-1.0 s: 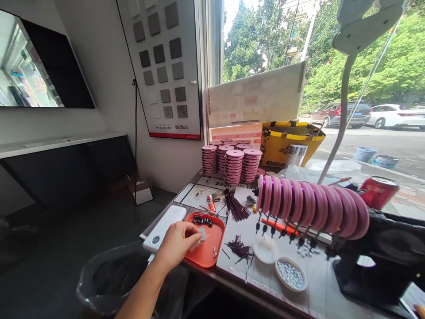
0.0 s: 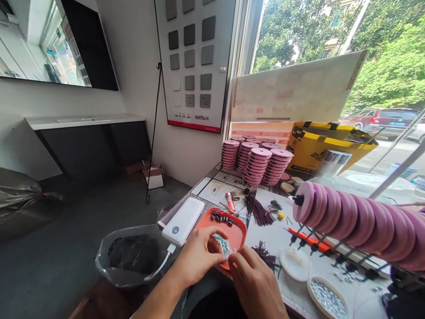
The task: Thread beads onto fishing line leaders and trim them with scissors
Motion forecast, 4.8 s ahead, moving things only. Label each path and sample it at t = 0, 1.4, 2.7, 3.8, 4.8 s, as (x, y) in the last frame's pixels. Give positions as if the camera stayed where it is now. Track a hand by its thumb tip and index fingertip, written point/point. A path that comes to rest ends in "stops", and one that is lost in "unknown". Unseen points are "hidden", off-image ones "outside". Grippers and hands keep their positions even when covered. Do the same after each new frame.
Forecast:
small clear bag of pale blue-grey beads: (222, 245) (218, 237) (211, 225) (214, 226) (211, 228)
left hand: (224, 261)/(230, 244) (221, 244)/(225, 234) (215, 228)/(211, 222) (213, 225)/(214, 222) (216, 216)/(218, 216)
right hand: (232, 262)/(227, 266) (229, 251)/(223, 252) (214, 233)/(208, 236) (219, 215)/(218, 222) (219, 212)/(218, 223)

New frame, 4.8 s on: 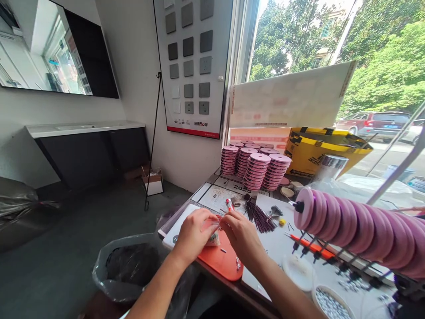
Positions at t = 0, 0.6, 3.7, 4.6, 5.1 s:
small clear bag of pale blue-grey beads: (213, 237) (213, 236) hidden (282, 195) (282, 195)
clear bag of silver metal swivels: hidden hidden (271, 167) (213, 240) (210, 241)
left hand: (218, 224)/(221, 223) (216, 222)/(220, 228) (240, 205)/(233, 193) (204, 224)/(202, 234) (207, 229)/(201, 244)
right hand: (221, 220)/(220, 231) (220, 219)/(219, 230) (285, 144)/(294, 148) (205, 232)/(211, 235) (204, 230)/(215, 240)

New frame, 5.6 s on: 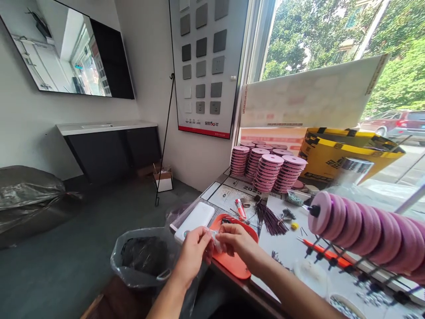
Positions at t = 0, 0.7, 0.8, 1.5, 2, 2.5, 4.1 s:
clear bag of silver metal swivels: (216, 242) (216, 242) (214, 240) (216, 231) (227, 240) stops
left hand: (217, 228)/(214, 244) (212, 245)/(209, 260) (213, 242)/(210, 252) (216, 231)/(214, 228) (207, 242)/(218, 222) (209, 241)/(221, 221) outside
right hand: (211, 233)/(223, 242) (225, 229)/(219, 233) (223, 230)/(219, 234) (222, 219)/(218, 225) (255, 227)/(250, 234) (261, 241)/(253, 247) outside

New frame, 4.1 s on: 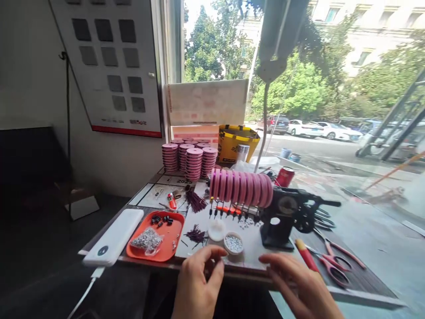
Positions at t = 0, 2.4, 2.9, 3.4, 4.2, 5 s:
tiny metal swivel: hidden hidden (190, 254) (202, 318) outside (213, 316)
left hand: (222, 258)/(228, 255) (192, 250)/(197, 251) (188, 263)/(194, 252) (208, 317)/outside outside (215, 315)/outside

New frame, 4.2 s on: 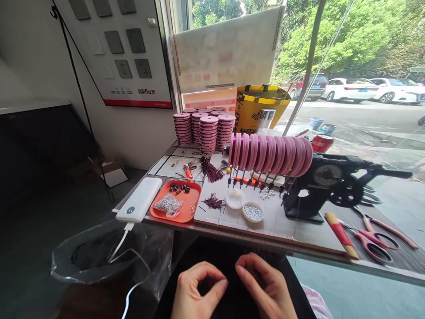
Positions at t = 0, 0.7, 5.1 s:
tiny metal swivel: (226, 280) (229, 268) hidden
left hand: (227, 280)/(228, 285) (231, 268)/(228, 274) unknown
right hand: (237, 268)/(237, 276) (229, 266)/(227, 275) (273, 239)/(266, 237)

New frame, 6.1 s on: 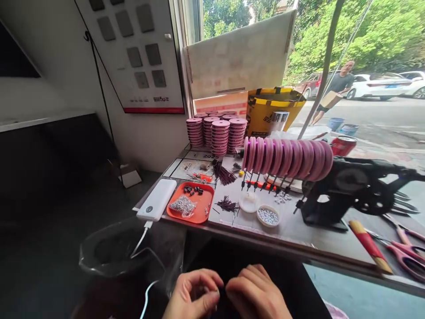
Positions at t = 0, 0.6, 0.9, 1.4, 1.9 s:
left hand: (220, 291)/(218, 297) (226, 294)/(222, 297) (224, 293)/(222, 299) (221, 294)/(224, 299) (225, 293)/(227, 302)

